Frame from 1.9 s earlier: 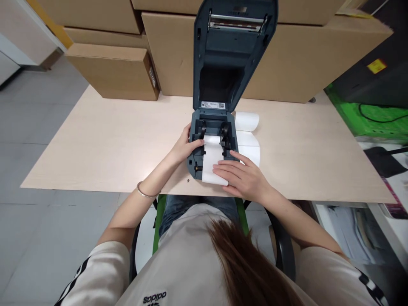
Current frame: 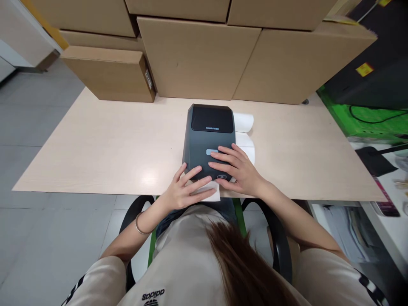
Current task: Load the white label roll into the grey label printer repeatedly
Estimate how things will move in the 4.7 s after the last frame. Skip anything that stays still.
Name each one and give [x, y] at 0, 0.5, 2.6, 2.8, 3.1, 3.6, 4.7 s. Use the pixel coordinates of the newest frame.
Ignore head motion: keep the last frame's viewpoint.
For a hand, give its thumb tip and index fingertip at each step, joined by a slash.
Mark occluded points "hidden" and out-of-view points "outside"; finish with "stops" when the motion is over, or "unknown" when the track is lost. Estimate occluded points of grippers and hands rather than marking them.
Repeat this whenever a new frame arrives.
grey label printer: [210, 143] [211, 141] [210, 115] [210, 115] [210, 115] [210, 115] [210, 111]
small white paper roll: hidden hidden [227, 118] [251, 125] [263, 128] [262, 133] [262, 133]
wide white label roll: [243, 122] [243, 122] [243, 122] [243, 122] [243, 122] [236, 120] [198, 126]
left hand: [207, 188]/[215, 190] [207, 189]/[213, 191] [192, 140]/[198, 121] [192, 140]/[197, 119] stops
right hand: [216, 178]/[207, 165] [218, 177]/[213, 161] [235, 129]/[238, 117] unknown

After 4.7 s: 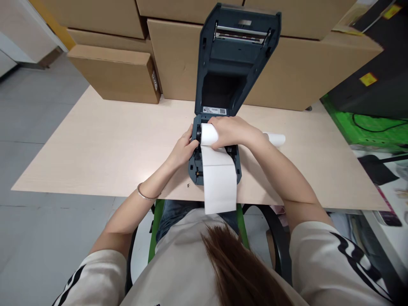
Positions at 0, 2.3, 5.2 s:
left hand: [196, 144]/[200, 121] [207, 162]/[196, 117] [201, 144]/[194, 120]
right hand: [214, 147]/[212, 131] [292, 11]/[257, 19] [216, 107]/[217, 99]

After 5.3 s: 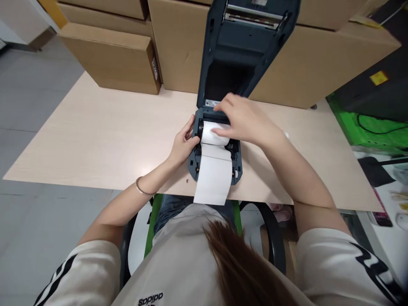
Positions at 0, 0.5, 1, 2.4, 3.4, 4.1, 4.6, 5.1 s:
small white paper roll: [274, 138] [274, 138] [274, 138] [243, 122] [212, 137] stops
wide white label roll: [216, 133] [215, 129] [258, 117] hidden [253, 127] stops
left hand: [201, 138]/[195, 113] [199, 138]/[196, 116] [200, 136]/[197, 115] [202, 137]/[197, 114] [201, 137]/[197, 114] [205, 140]/[197, 113] [205, 141]/[196, 113] [210, 196]/[227, 173]
right hand: [213, 124]/[216, 110] [214, 142]/[210, 121] [252, 130]/[254, 107] [245, 132]/[236, 124] [219, 171]/[209, 153] [211, 185]/[212, 164] [253, 150]/[236, 132] outside

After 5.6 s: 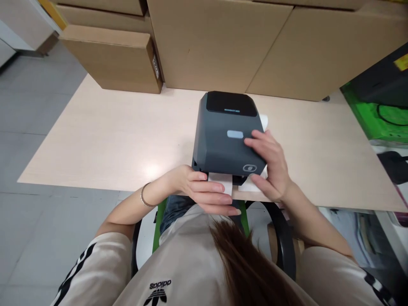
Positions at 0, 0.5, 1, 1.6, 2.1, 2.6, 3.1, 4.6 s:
grey label printer: [229, 134] [227, 141] [226, 142] [227, 139] [229, 137] [222, 112] stops
small white paper roll: hidden hidden hidden hidden hidden [220, 135] [220, 135] [275, 129]
left hand: [216, 203]/[233, 214] [198, 176]/[212, 151] [207, 160]/[223, 147] [207, 160]/[225, 142] [181, 145]/[189, 112] [211, 137]/[194, 108] [201, 138]/[204, 111] [201, 137]/[207, 111]
right hand: [250, 174]/[251, 141] [246, 179]/[227, 164] [245, 177]/[229, 166] [227, 176]/[239, 150] [238, 177]/[238, 157] [301, 8]/outside [240, 77]/[231, 60] [271, 130]/[272, 127]

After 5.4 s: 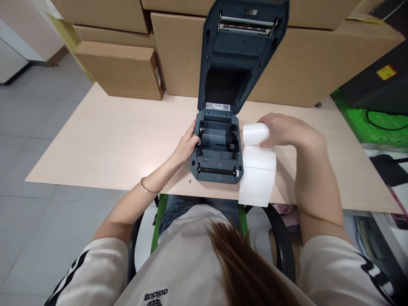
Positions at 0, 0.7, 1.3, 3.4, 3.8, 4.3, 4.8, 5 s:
grey label printer: [218, 116] [219, 112] [218, 114] [220, 142] stops
wide white label roll: [256, 133] [220, 126] [219, 127] hidden hidden hidden hidden hidden
left hand: [200, 139]/[206, 116] [198, 138]/[198, 117] [197, 139]/[200, 117] [200, 134]/[187, 112] [204, 141]/[189, 112] [202, 142]/[191, 113] [193, 124]/[202, 121] [193, 123]/[203, 122]
right hand: [261, 145]/[257, 129] [224, 143]/[220, 122] [206, 164]/[205, 142] [233, 153]/[237, 129] [231, 155]/[234, 135] [232, 155]/[238, 135] [226, 171]/[221, 155] [226, 171]/[220, 155]

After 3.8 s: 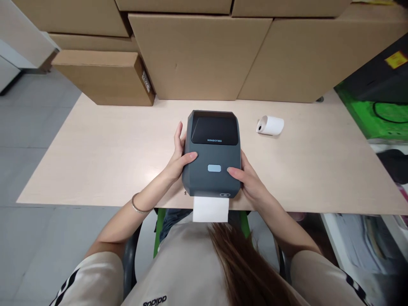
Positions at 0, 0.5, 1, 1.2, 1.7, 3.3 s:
grey label printer: [213, 154] [214, 154] [213, 154] [213, 155] [212, 155] [210, 120]
left hand: [196, 154]/[180, 121] [193, 155]/[182, 122] [184, 134]/[194, 129] [184, 133]/[195, 131] [179, 135]/[193, 135] [196, 152]/[194, 131]
right hand: [226, 166]/[229, 142] [227, 166]/[234, 141] [221, 184]/[214, 169] [221, 184]/[214, 168] [217, 196]/[214, 170] [204, 134]/[210, 121]

